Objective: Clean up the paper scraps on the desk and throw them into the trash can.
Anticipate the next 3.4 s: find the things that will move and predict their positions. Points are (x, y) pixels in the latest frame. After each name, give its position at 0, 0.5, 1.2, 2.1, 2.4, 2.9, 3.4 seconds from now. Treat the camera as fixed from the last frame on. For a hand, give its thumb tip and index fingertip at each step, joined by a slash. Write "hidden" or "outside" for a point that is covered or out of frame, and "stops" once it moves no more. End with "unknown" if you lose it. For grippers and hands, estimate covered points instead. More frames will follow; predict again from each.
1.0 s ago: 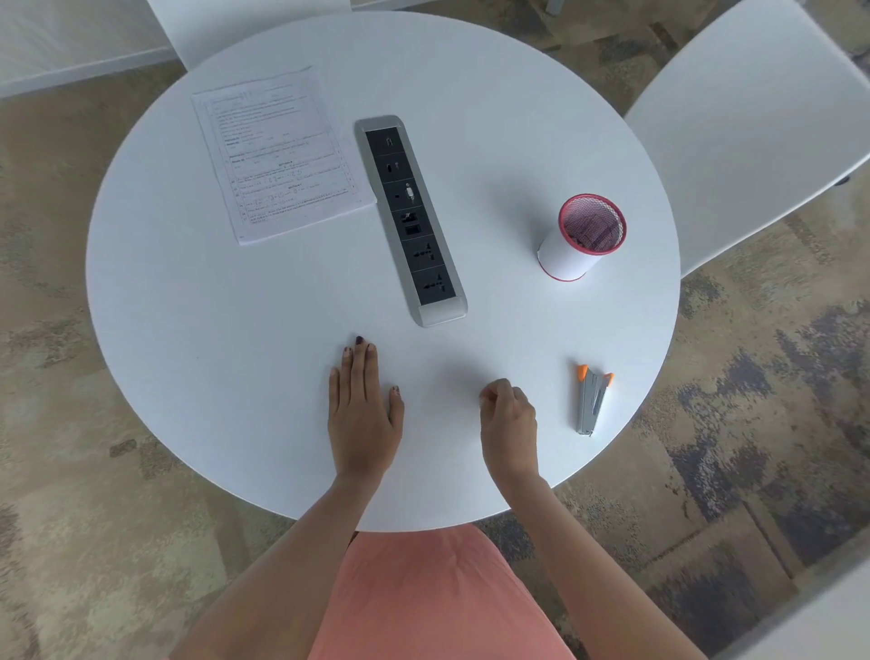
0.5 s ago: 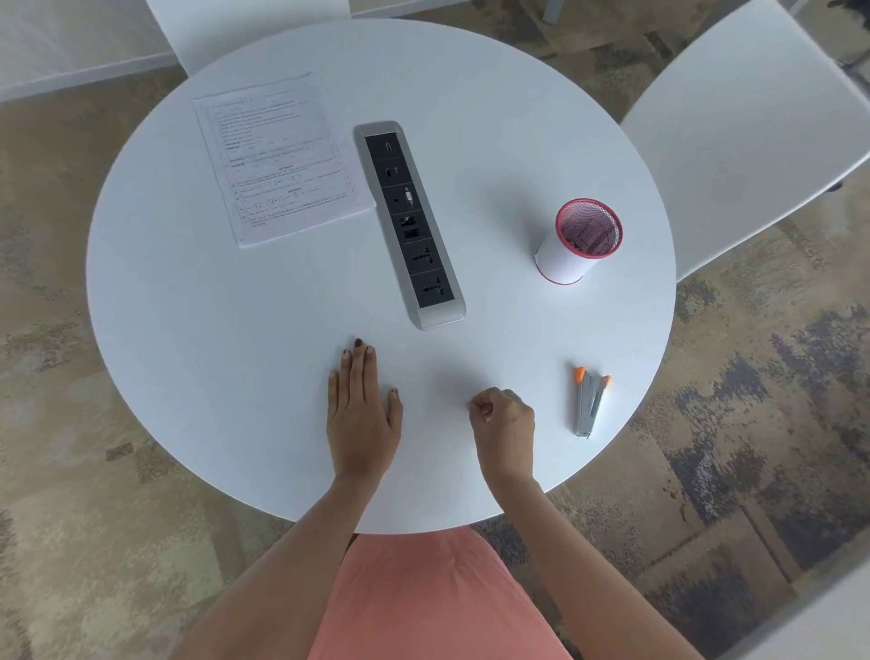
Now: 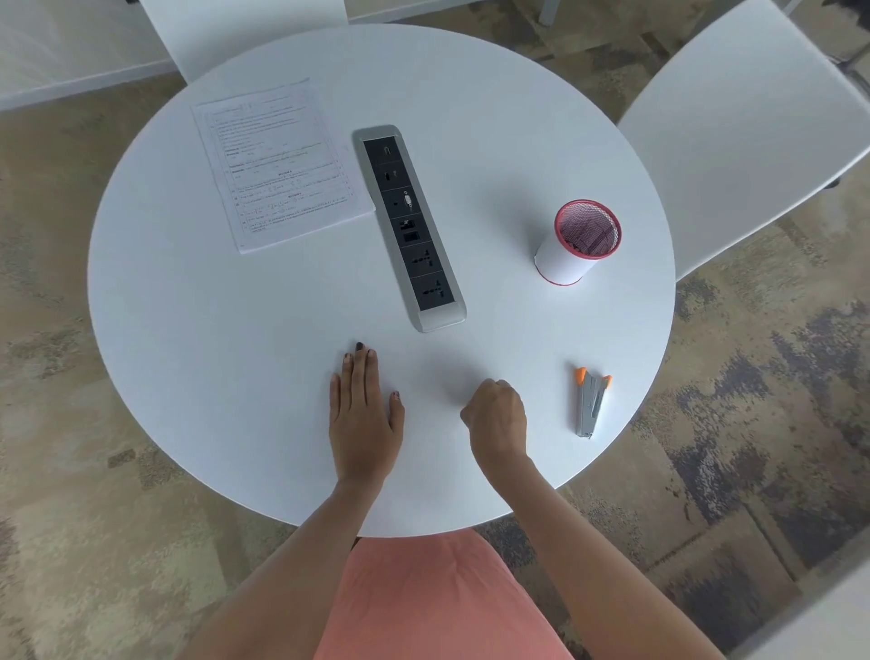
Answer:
tiny paper scrap: hidden hidden (516, 375) (600, 231) (591, 230) hidden hidden
right hand: (492, 408)/(481, 413) (485, 403)/(478, 396) (504, 392)/(509, 389) (620, 248)/(601, 241) (608, 245)/(596, 234) (484, 405)/(480, 401) (488, 433)/(482, 426)

